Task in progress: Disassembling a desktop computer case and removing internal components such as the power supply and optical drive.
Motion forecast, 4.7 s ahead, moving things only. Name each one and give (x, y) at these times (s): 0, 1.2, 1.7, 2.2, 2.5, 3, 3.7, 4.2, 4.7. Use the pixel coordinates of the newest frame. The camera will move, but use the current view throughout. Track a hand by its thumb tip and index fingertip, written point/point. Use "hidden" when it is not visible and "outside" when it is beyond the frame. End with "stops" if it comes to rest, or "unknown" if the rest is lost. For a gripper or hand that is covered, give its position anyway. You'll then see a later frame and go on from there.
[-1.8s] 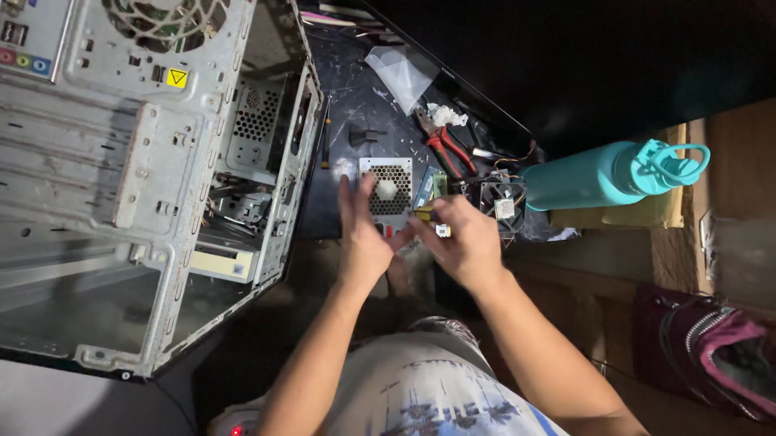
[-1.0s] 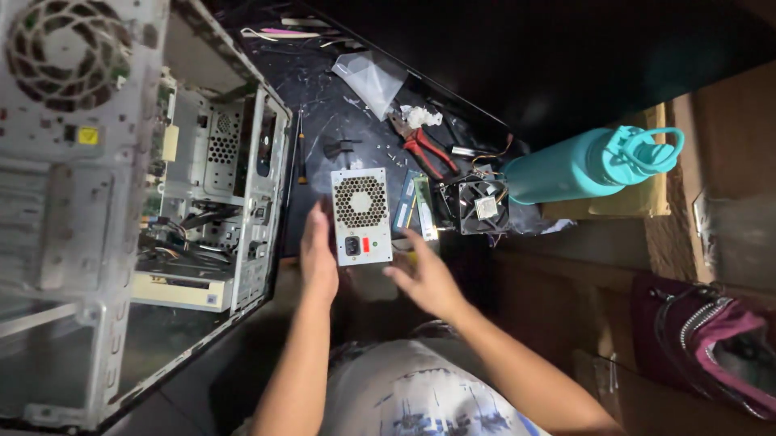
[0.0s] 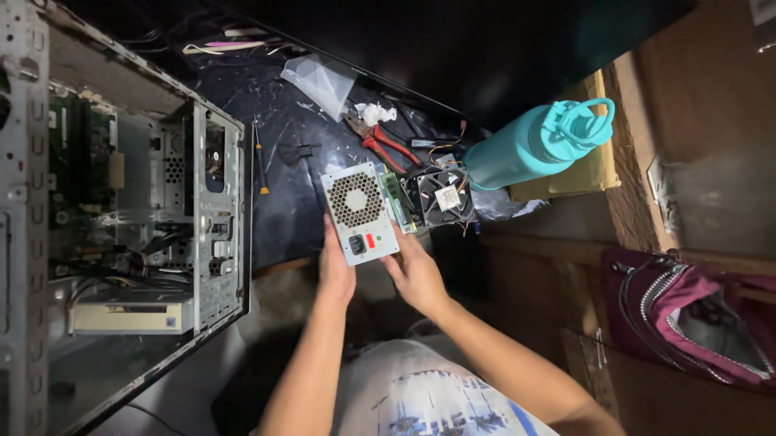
silver power supply unit: (360, 214) (365, 213) (362, 211) (370, 212) (387, 207) (387, 207) (387, 207) (387, 207) (398, 207)
yellow and black screwdriver: hidden (410, 233) (421, 264) (491, 244) (503, 246) (506, 230) (497, 210) (453, 256) (420, 254)
green RAM sticks: (398, 201) (387, 193) (406, 206) (474, 182) (484, 187) (478, 178) (460, 175) stops
left hand: (325, 219)/(342, 201) (350, 216)/(321, 185) (345, 215)/(321, 184) (361, 218)/(322, 186) (450, 240)/(450, 166) (446, 221)/(431, 146) (446, 225)/(432, 148) (327, 195)/(314, 177) (346, 186)/(373, 177)
right hand: (383, 257)/(391, 220) (396, 214)/(399, 224) (418, 237)/(423, 242) (486, 214)/(494, 219) (496, 217)/(504, 221) (493, 208)/(501, 212) (474, 206)/(476, 211) (429, 260)/(427, 252) (392, 256)/(404, 225)

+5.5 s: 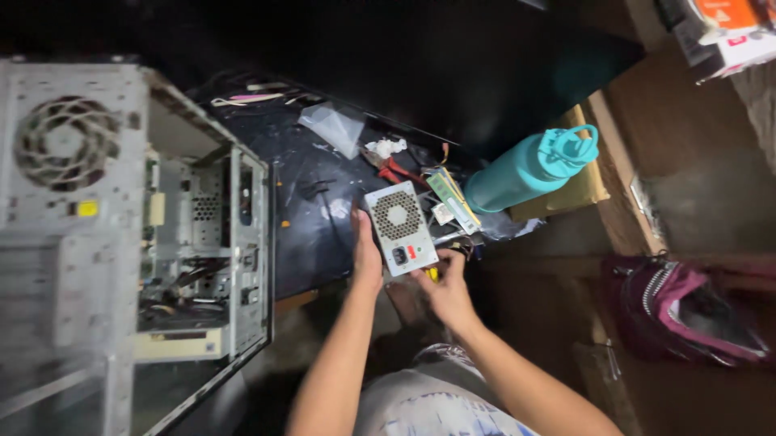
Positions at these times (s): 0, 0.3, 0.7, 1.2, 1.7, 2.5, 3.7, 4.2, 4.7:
silver power supply unit: (401, 229) (414, 218) (409, 212) (407, 218) (396, 219) (394, 215) (394, 215) (403, 211) (414, 210)
yellow and black screwdriver: (433, 275) (435, 282) (432, 266) (432, 273) (487, 232) (500, 265) (505, 253) (468, 251) (475, 256)
small flat white device: hidden (456, 227) (456, 227) (456, 227) (449, 229) (484, 233) (688, 287) stops
left hand: (359, 214)/(363, 200) (361, 229)/(359, 215) (382, 222)/(383, 207) (377, 226)/(380, 210) (380, 238)/(369, 223) (401, 243)/(367, 212) (364, 218)/(353, 202) (369, 203)/(387, 194) (364, 147)/(366, 140)
right hand: (414, 269)/(434, 252) (413, 283)/(430, 262) (412, 261)/(426, 257) (413, 270)/(427, 259) (475, 225)/(481, 224) (490, 254)/(500, 253) (490, 243)/(498, 233) (454, 246)/(456, 230) (461, 244)/(487, 229)

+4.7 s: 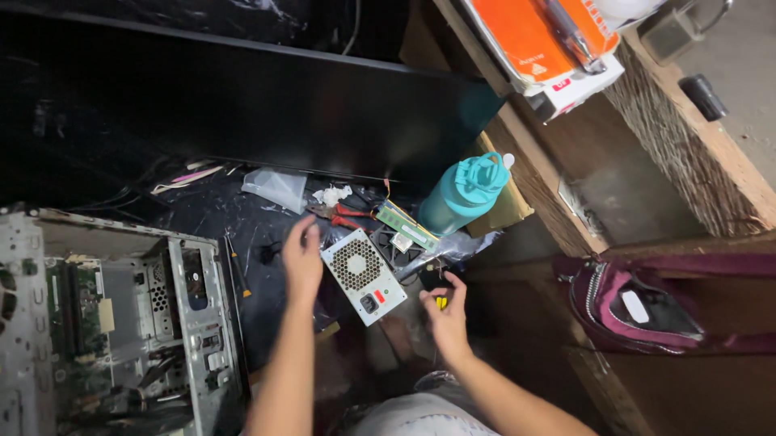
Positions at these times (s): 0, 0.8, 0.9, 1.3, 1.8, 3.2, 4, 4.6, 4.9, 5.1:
yellow and black screwdriver: (440, 304) (428, 320) (425, 317) (445, 306) (476, 291) (317, 320) (275, 314) (227, 386) (215, 415) outside
red-handled pliers: (339, 216) (328, 211) (327, 208) (310, 219) stops
open desktop computer case: (109, 327) (109, 327) (109, 327) (109, 327) (109, 327) (109, 327) (109, 327) (109, 327) (109, 327) (83, 342)
left hand: (303, 227)/(307, 217) (320, 227)/(311, 207) (325, 226)/(311, 202) (323, 290)/(326, 276) (329, 291)/(341, 276) (299, 336)/(298, 319) (223, 337)/(180, 325) outside outside outside
right hand: (423, 295)/(446, 273) (414, 298)/(433, 267) (412, 299)/(434, 268) (400, 242)/(415, 215) (404, 246)/(416, 244) (298, 334)/(290, 332) (291, 313)/(291, 310) (247, 384)/(241, 381) outside/(199, 421) outside

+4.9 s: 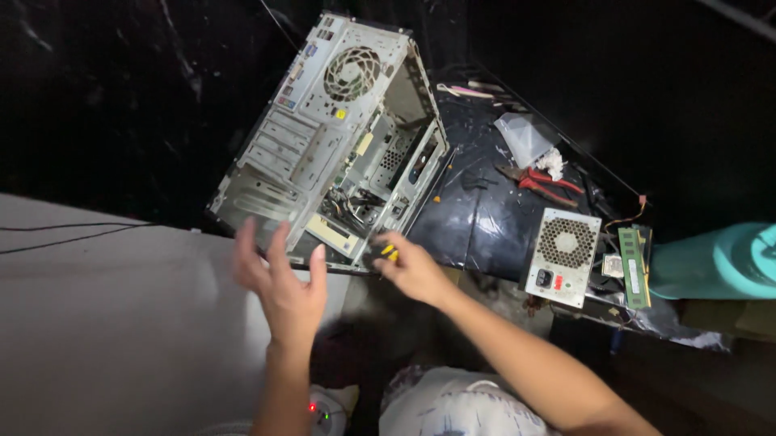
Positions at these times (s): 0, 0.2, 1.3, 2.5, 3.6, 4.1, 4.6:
yellow and black screwdriver: (389, 252) (369, 263) (406, 272) (419, 271) (459, 212) (413, 235) (455, 205)
open desktop computer case: (333, 151) (335, 147) (345, 150) (369, 147) (328, 208) (308, 263) (351, 231)
left hand: (311, 248)/(272, 230) (302, 242)/(283, 223) (287, 217)/(272, 207) (333, 241)/(314, 214) (230, 250)/(230, 241) unknown
right hand: (380, 265)/(379, 246) (371, 269)/(348, 240) (404, 280)/(400, 279) (421, 275)/(411, 283) (447, 212)/(447, 206) (410, 244)/(421, 225) (447, 216)/(460, 196)

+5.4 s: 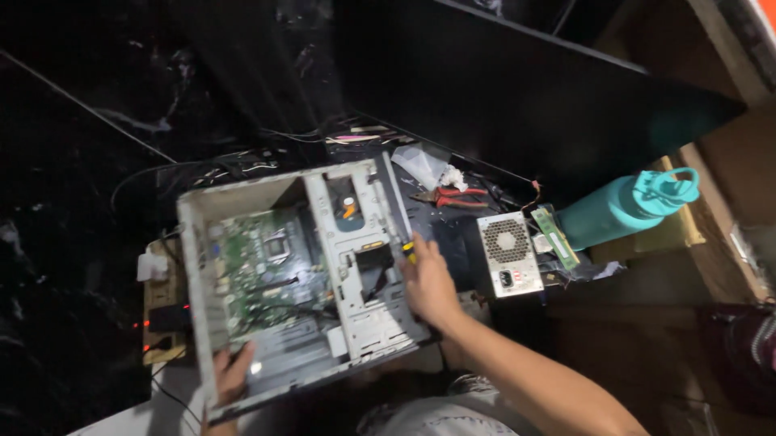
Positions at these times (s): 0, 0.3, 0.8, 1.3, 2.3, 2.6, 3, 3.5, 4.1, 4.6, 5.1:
yellow and black screwdriver: (407, 248) (413, 234) (412, 242) (428, 258) (415, 228) (434, 228) (452, 257) (364, 274) (338, 297) (336, 304) hidden
open desktop computer case: (309, 281) (329, 252) (320, 257) (337, 254) (306, 259) (318, 249) (319, 260) stops
left hand: (250, 347)/(243, 336) (266, 328)/(261, 320) (229, 324)/(231, 316) (163, 343)/(178, 329) (346, 283)/(307, 261) (355, 279)/(323, 254) (337, 286)/(335, 264) (366, 312)/(365, 302) (343, 326)/(343, 315) (342, 322)/(345, 309) (347, 320)/(353, 307)
right hand: (406, 263)/(416, 233) (408, 251)/(419, 220) (409, 255)/(420, 225) (420, 264)/(427, 236) (408, 234)/(420, 234) (424, 240)/(435, 237) (445, 259)/(449, 242) (364, 274)/(357, 253) (331, 311)/(330, 287) (328, 327)/(344, 304) (335, 311)/(352, 289)

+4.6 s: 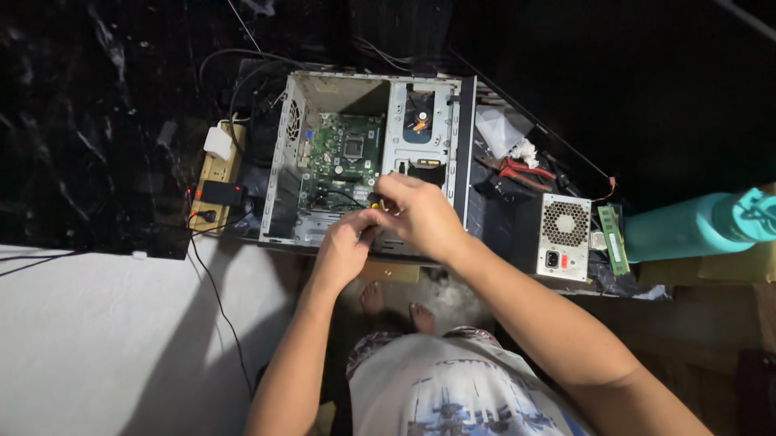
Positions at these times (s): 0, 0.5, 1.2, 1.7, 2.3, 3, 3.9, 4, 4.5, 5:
yellow and black screwdriver: (377, 205) hidden hidden hidden (381, 209) (378, 218) (504, 146) (513, 143) hidden hidden
red-handled pliers: (517, 171) (517, 171) (517, 171) (517, 171) (517, 171) (517, 171) (540, 176) (545, 177) (507, 139) (553, 128)
left hand: (375, 228)/(381, 218) (380, 228)/(389, 217) (372, 235)/(380, 226) (372, 245)/(370, 197) (385, 218)/(387, 195) (388, 224)/(382, 209) (508, 154)/(505, 133) (514, 145)/(516, 125) (488, 153)/(487, 147) (479, 200)/(471, 199)
right hand: (366, 214)/(386, 199) (376, 207)/(395, 195) (373, 237)/(366, 226) (373, 236)/(383, 228) (433, 205)/(434, 183) (449, 204)/(457, 176) (492, 169)/(503, 155) (496, 167)/(505, 155) (504, 162)/(512, 145) (548, 132)/(552, 107)

